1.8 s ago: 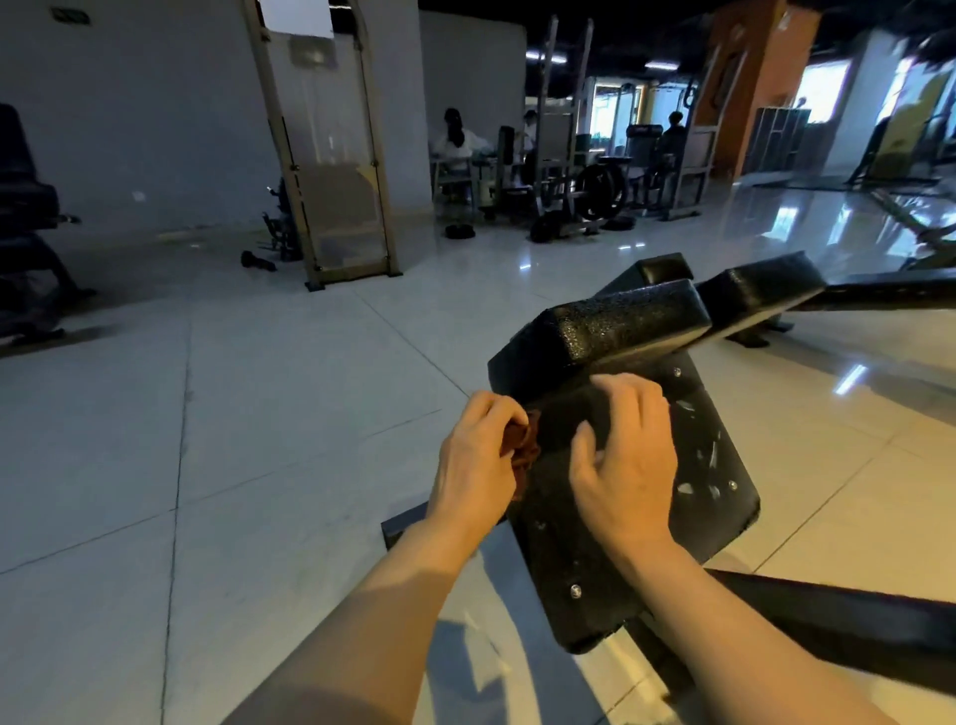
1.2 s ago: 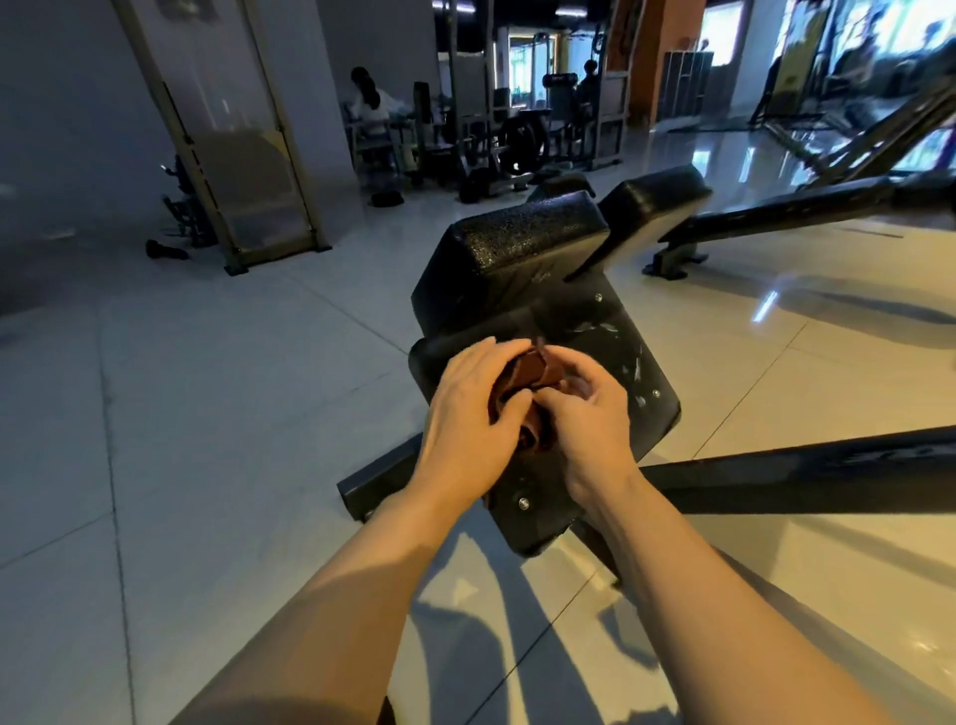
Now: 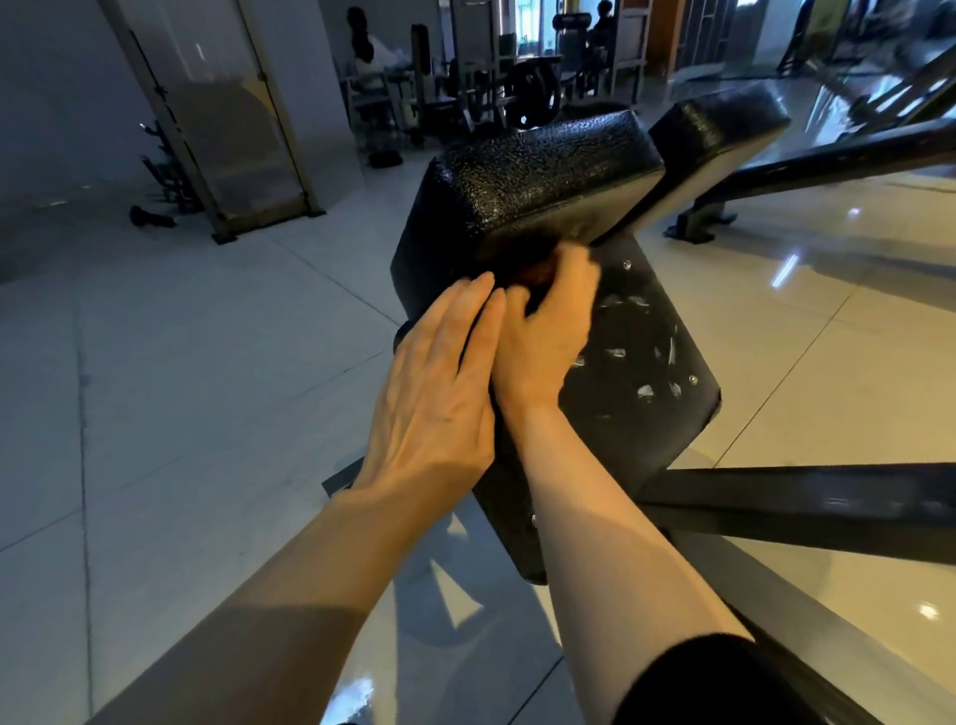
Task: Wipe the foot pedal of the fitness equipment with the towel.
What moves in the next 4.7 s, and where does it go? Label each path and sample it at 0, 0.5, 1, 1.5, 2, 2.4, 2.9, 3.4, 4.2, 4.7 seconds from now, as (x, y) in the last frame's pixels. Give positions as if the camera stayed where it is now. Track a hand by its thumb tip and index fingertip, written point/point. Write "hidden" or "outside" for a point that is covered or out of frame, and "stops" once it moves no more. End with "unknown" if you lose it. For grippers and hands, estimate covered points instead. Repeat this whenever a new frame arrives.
dark reddish-brown towel: (535, 274) (573, 268) (604, 198) (613, 226) (564, 283) (538, 306) (626, 239) (627, 209) (538, 238) (442, 322)
left hand: (482, 377)/(486, 284) (469, 357)/(493, 281) (475, 351)/(497, 277) (498, 363)/(511, 278) (491, 363)/(503, 282) (475, 370)/(487, 288) (483, 368)/(495, 287) (474, 362)/(487, 288) (431, 384)/(432, 292) (427, 390)/(416, 299)
right hand: (524, 290)/(537, 262) (571, 282)/(588, 261) (623, 225)/(640, 205) (595, 242)/(608, 220) (557, 306)/(571, 277) (535, 328)/(546, 298) (579, 293)/(619, 250) (572, 268)/(613, 219) (503, 278)/(531, 248) (443, 331)/(451, 302)

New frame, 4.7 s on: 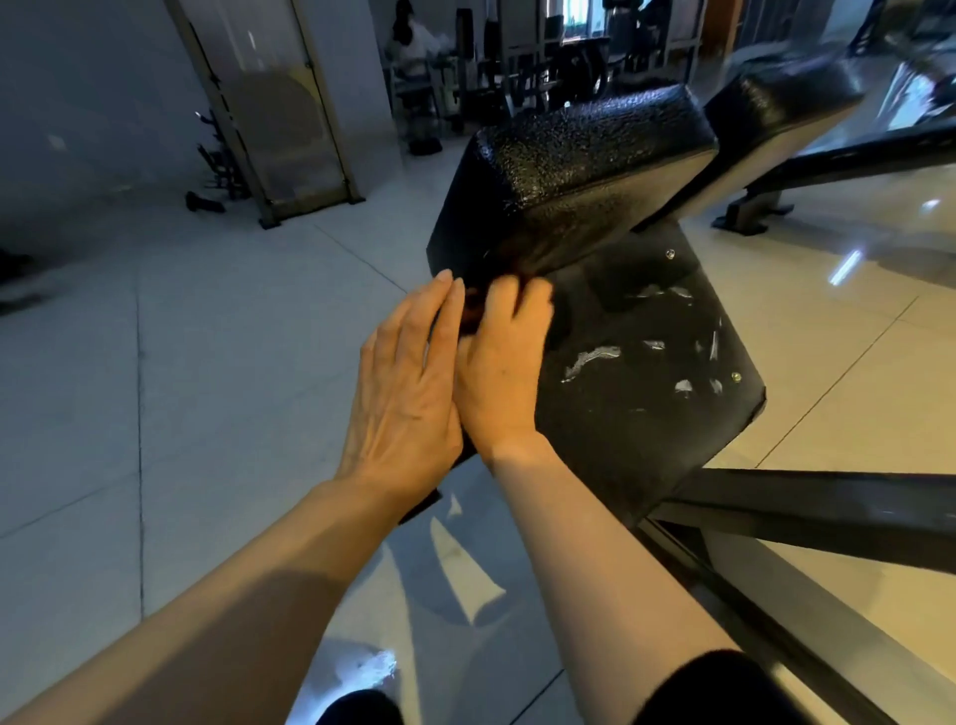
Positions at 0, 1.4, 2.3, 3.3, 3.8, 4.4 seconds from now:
dark reddish-brown towel: (474, 305) (624, 256) (552, 319) (565, 315) (576, 283) (578, 247)
left hand: (456, 372)/(448, 279) (494, 360)/(515, 269) (528, 344)/(529, 283) (511, 351)/(521, 334) (476, 325)/(491, 279) (510, 316)/(513, 277)
right hand: (474, 314)/(484, 285) (607, 279)/(644, 247) (529, 349)/(555, 294) (552, 333)/(592, 270) (564, 277)/(586, 265) (556, 270)/(575, 237)

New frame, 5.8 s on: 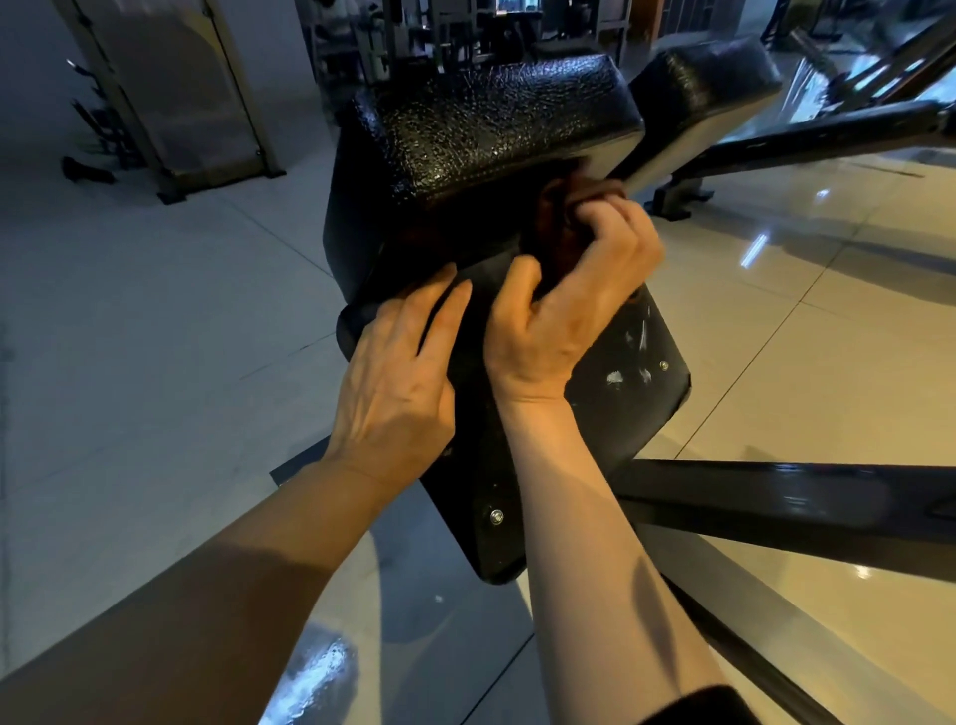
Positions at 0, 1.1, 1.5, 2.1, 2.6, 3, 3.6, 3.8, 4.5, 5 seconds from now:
dark reddish-brown towel: (562, 221) (481, 323) (535, 310) (506, 294) (558, 256) (581, 224) (488, 292) (562, 242) (484, 306) (484, 291)
left hand: (429, 371)/(453, 283) (470, 338)/(451, 309) (506, 358)/(524, 293) (461, 346)/(477, 298) (434, 359)/(444, 270) (420, 368)/(433, 282) (389, 404)/(392, 309) (375, 398)/(366, 285) (390, 402)/(388, 282) (379, 394)/(380, 280)
right hand: (538, 265)/(576, 219) (498, 363)/(490, 285) (523, 335)/(567, 261) (502, 304)/(512, 277) (544, 267)/(598, 234) (547, 254)/(589, 215) (480, 321)/(493, 271) (527, 273)/(585, 230) (483, 329)/(497, 286) (484, 310)/(502, 268)

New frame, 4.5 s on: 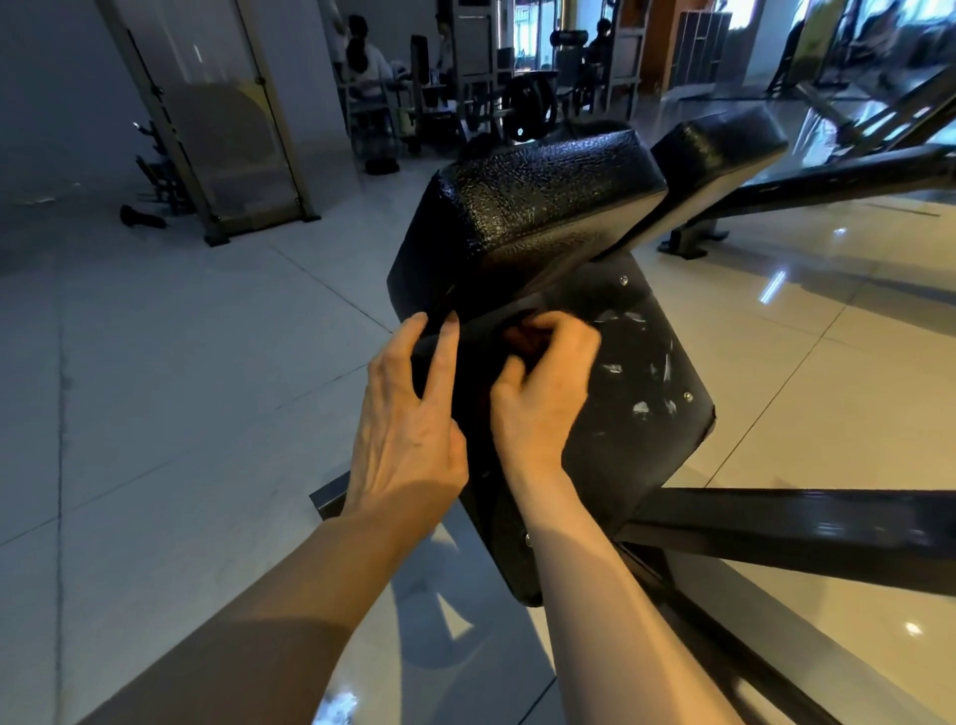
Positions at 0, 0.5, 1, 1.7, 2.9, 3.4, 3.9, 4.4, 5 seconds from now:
dark reddish-brown towel: (526, 338) (528, 325) (547, 292) (550, 319) (494, 331) (518, 340) (499, 441) (471, 449) (578, 469)
left hand: (442, 422)/(448, 317) (434, 415)/(442, 315) (438, 415)/(441, 320) (432, 424)/(436, 336) (448, 417)/(443, 328) (461, 425)/(470, 337) (486, 417)/(486, 392) (444, 441)/(435, 405) (433, 466)/(449, 416)
right hand: (525, 358)/(538, 320) (527, 341)/(545, 305) (521, 317)/(555, 289) (538, 344)/(569, 311) (477, 335)/(497, 309) (507, 351)/(514, 328) (502, 353)/(518, 357) (441, 391)/(468, 352) (563, 455)/(602, 443)

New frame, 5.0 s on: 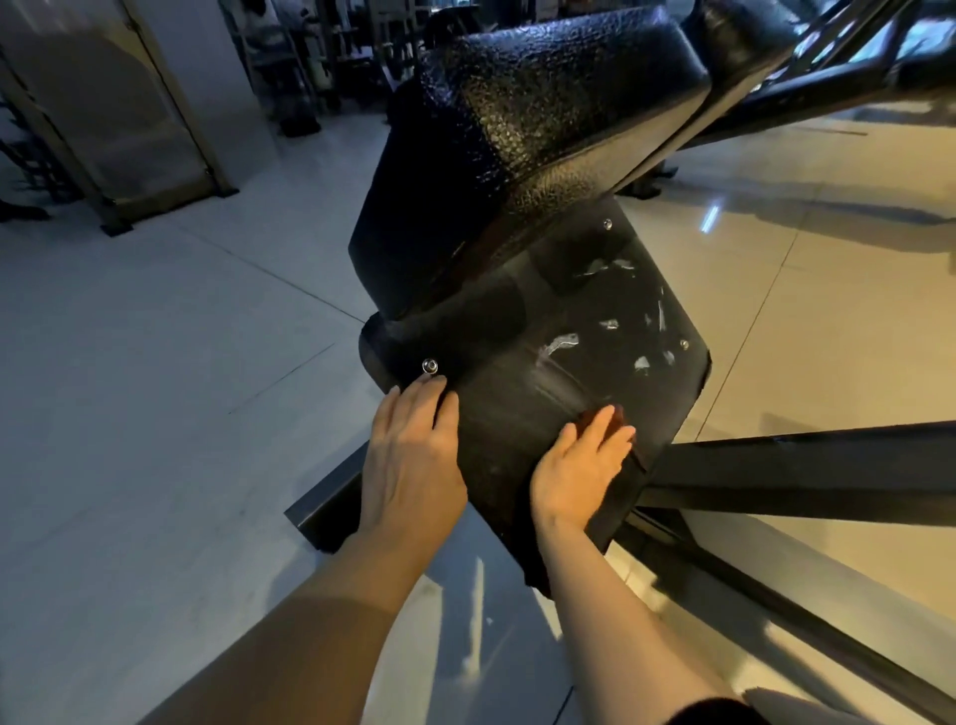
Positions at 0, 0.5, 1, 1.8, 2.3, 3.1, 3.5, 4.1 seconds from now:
dark reddish-brown towel: (590, 441) (589, 416) (602, 394) (543, 289) (541, 277) (639, 345) (629, 318) (669, 338)
left hand: (433, 467)/(443, 407) (457, 439)/(465, 391) (472, 420)/(479, 376) (503, 382)/(501, 342) (514, 340)/(504, 311) (527, 364)/(527, 319) (547, 350)/(543, 320) (553, 309)/(541, 291)
right hand: (573, 429)/(613, 409) (573, 418)/(609, 390) (587, 401)/(617, 369) (518, 322)/(528, 281) (510, 310)/(522, 262) (629, 340)/(653, 316) (619, 324)/(636, 290) (663, 334)/(683, 309)

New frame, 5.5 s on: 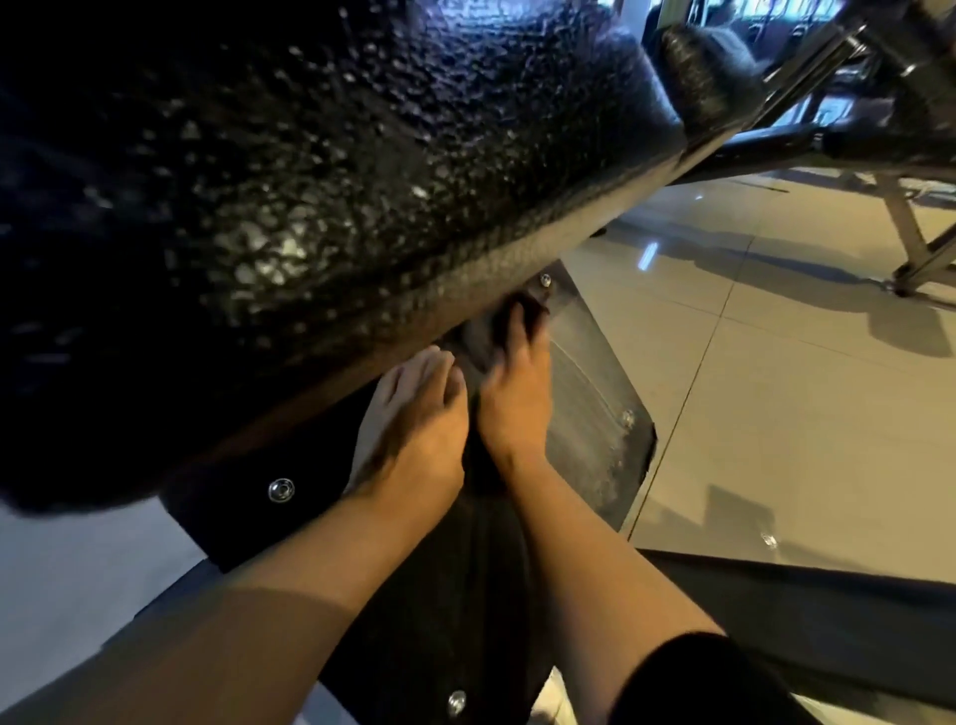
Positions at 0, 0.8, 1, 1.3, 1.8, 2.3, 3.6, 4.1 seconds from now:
dark reddish-brown towel: (521, 317) (564, 592) (397, 474) (481, 594) (457, 589) (463, 493) (561, 391) (589, 388)
left hand: (435, 436)/(432, 390) (268, 698)/(310, 562) (258, 689)/(264, 535) (209, 723)/(245, 566) outside/(231, 606) (287, 634)/(320, 555) (420, 403)/(417, 391) (459, 390)/(455, 374)
right hand: (496, 353)/(516, 304) (539, 613)/(578, 583) (336, 503)/(397, 450) (450, 625)/(501, 566) (428, 611)/(476, 546) (428, 547)/(464, 484) (543, 386)/(569, 360) (590, 376)/(611, 360)

